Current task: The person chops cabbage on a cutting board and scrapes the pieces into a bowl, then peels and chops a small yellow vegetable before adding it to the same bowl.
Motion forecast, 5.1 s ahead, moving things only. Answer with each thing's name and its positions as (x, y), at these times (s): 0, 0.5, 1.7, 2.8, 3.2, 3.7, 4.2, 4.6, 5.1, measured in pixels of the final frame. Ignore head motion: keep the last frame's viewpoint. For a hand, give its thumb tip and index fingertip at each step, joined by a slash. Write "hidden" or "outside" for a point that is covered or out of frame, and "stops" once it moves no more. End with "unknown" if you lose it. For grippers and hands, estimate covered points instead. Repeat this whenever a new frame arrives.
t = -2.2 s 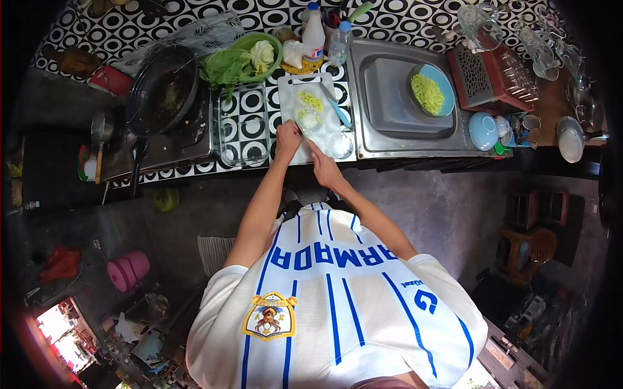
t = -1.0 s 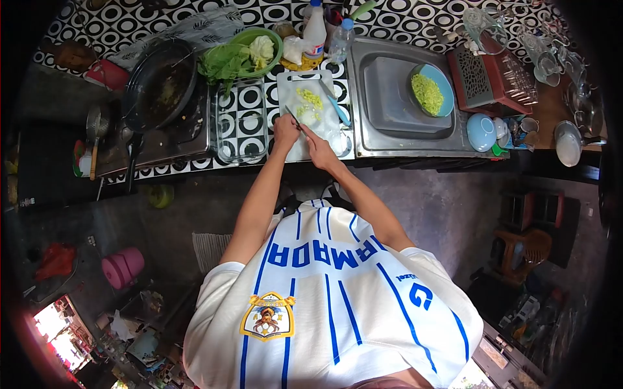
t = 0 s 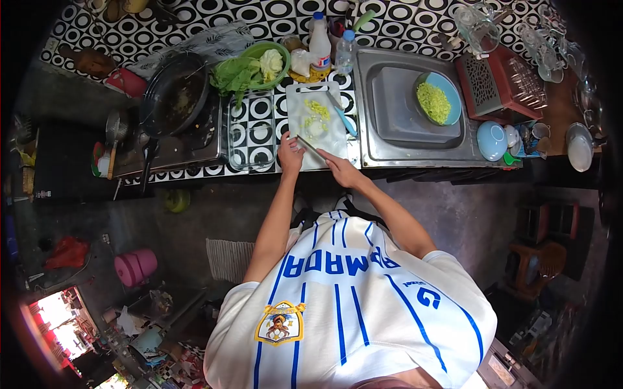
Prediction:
large knife with light blue handle: (313, 151) (319, 135) (321, 122) (328, 133) (330, 135) (329, 134) (331, 133) (331, 125) (329, 115)
chopped cabbage pile: (316, 109) (316, 109) (313, 121) (310, 121) stops
left hand: (306, 149)/(291, 133) (306, 151)/(285, 132) (304, 149)/(289, 116) (300, 129)/(298, 108) (304, 131)/(299, 108) (301, 131)/(303, 128) (302, 133)/(303, 131) (303, 133)/(304, 131) (304, 126)/(302, 125)
right hand: (329, 161)/(319, 148) (330, 143)/(321, 131) (335, 128)/(327, 119) (328, 149)/(332, 134) (332, 146)/(336, 136) (337, 139)/(337, 134) (341, 136)/(338, 132) (342, 127)/(339, 123) (338, 114)/(336, 112)

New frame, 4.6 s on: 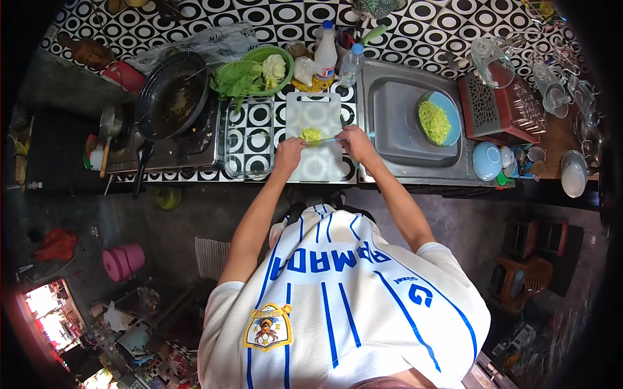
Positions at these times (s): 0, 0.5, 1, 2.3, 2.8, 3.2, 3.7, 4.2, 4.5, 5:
large knife with light blue handle: (331, 139) (330, 129) (327, 135) (321, 134) (324, 131) (319, 131) (321, 135) (319, 136) (312, 141) (314, 145)
left hand: (302, 146)/(303, 143) (303, 138)/(302, 136) (301, 139)/(301, 138) (292, 133)/(292, 132) (296, 133)/(294, 132) (294, 132)/(292, 130) stops
right hand: (342, 142)/(339, 138) (339, 128)/(337, 125) (338, 137)/(336, 134) (331, 137)/(329, 133) (333, 133)/(330, 130) (328, 133)/(325, 129) (326, 137)/(319, 130) (325, 138)/(317, 129) (325, 149)/(315, 140) (324, 151)/(316, 143)

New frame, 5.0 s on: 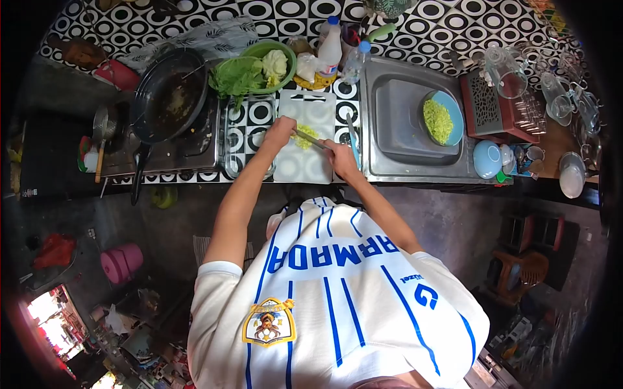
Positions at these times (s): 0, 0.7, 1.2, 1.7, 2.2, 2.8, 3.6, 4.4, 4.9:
large knife with light blue handle: (318, 144) (308, 112) (300, 105) (310, 109) (304, 107) (306, 111) (303, 110) (313, 118) (320, 132)
right hand: (329, 151)/(321, 143) (317, 113)/(309, 115) (307, 106)/(302, 107) (317, 110)/(312, 109) (311, 107)/(306, 107) (313, 110)/(308, 111) (310, 108)/(306, 108) (321, 119)/(315, 118) (325, 130)/(321, 128)

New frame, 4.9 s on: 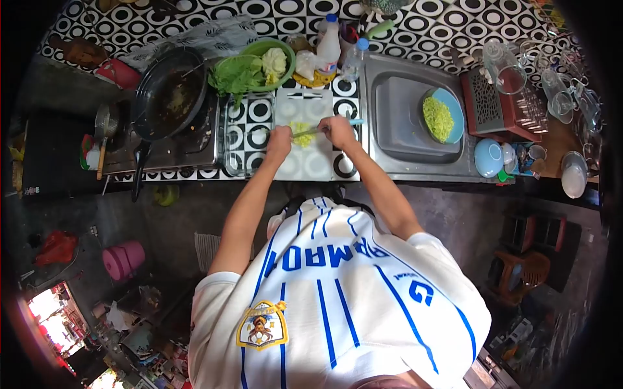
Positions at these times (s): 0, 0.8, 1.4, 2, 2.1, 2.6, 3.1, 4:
large knife with light blue handle: (319, 129) (315, 143) (321, 142) (347, 141) (348, 142) (331, 137) (324, 152) (329, 146)
translucent white cutting board: (303, 134) (303, 134) (303, 134) (325, 131) (326, 133) (320, 132) stops
left hand: (287, 136)/(289, 135) (286, 137)/(288, 138) (286, 145)/(287, 125) (310, 149)/(304, 129) (308, 142)/(300, 120) (305, 138)/(305, 134) stops
right hand: (324, 128)/(320, 125) (321, 144)/(319, 142) (329, 146)/(329, 140) (356, 148)/(357, 141) (358, 145)/(355, 139) (337, 139)/(330, 137) (334, 157)/(328, 153) (336, 149)/(334, 146)

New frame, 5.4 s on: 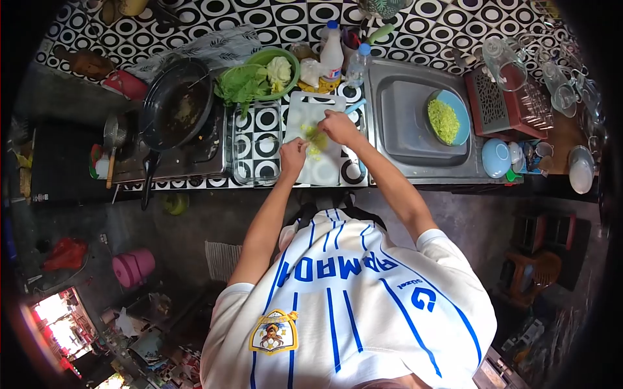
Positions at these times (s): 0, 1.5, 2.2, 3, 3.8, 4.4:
large knife with light blue handle: (324, 128) (321, 125) (329, 143) (326, 142) stops
left hand: (307, 144)/(303, 143) (304, 143)/(302, 142) (307, 142)/(305, 140) (302, 148)/(302, 146) (295, 147)/(298, 147) (299, 154)/(300, 151)
right hand: (327, 128)/(324, 128) (325, 126)/(317, 127) (333, 141)/(328, 139) (328, 143)/(324, 142) stops

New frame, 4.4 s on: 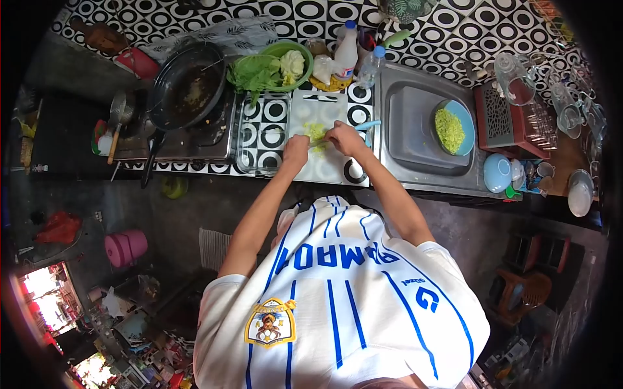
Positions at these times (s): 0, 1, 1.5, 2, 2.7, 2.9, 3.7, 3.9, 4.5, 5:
large knife with light blue handle: (328, 139) (328, 148) (322, 118) (317, 116) (322, 125) (320, 125) (318, 136) (322, 138) (315, 143) (317, 147)
left hand: (304, 148)/(306, 145) (306, 142)/(306, 140) (299, 125)/(300, 121) (296, 119)/(299, 118) (303, 122)/(304, 119) (302, 122)/(303, 119) (300, 127)/(301, 125) (303, 132)/(304, 130) (297, 132)/(298, 129) (298, 131)/(298, 130)
right hand: (333, 140)/(328, 139) (335, 153)/(328, 145) (330, 115)/(323, 114) (324, 115)/(323, 115) (330, 127)/(327, 125) (327, 126)/(325, 125) (329, 140)/(320, 133) (334, 142)/(326, 135) (323, 147)/(315, 138) (325, 152)/(316, 141)

